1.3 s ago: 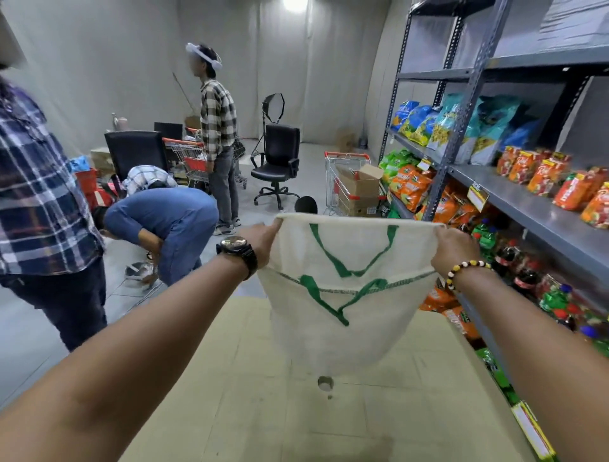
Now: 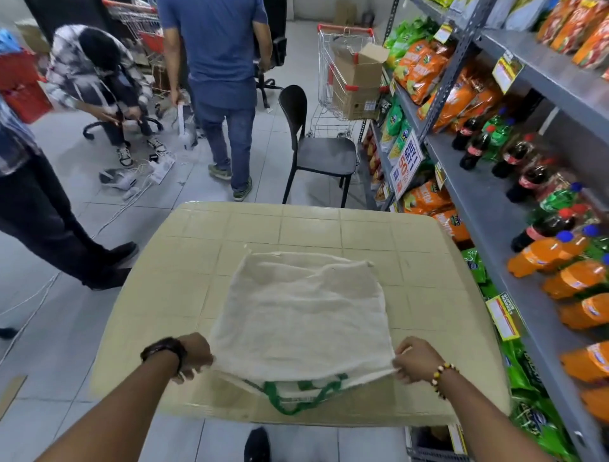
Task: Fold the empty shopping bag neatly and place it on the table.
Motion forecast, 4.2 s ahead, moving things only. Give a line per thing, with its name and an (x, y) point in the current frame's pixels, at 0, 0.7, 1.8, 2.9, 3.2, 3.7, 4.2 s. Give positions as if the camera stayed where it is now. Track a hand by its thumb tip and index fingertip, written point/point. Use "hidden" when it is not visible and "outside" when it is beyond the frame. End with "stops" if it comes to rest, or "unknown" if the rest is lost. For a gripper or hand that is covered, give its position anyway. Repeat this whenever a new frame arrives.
cream cloth shopping bag with green handles: (303, 326) (305, 279) (292, 287) (353, 283) (336, 273) (310, 236) (314, 222)
left hand: (210, 361)/(203, 370) (249, 250)/(233, 244) (247, 286)/(238, 291) (338, 289)/(319, 271) (319, 274)/(317, 259) (286, 242)/(294, 228) (300, 212)/(292, 191)
right hand: (400, 369)/(402, 361) (367, 261)/(380, 252) (255, 252)/(247, 253) (372, 283)/(381, 269) (355, 277)/(356, 264) (327, 244)/(323, 234) (332, 220)/(338, 205)

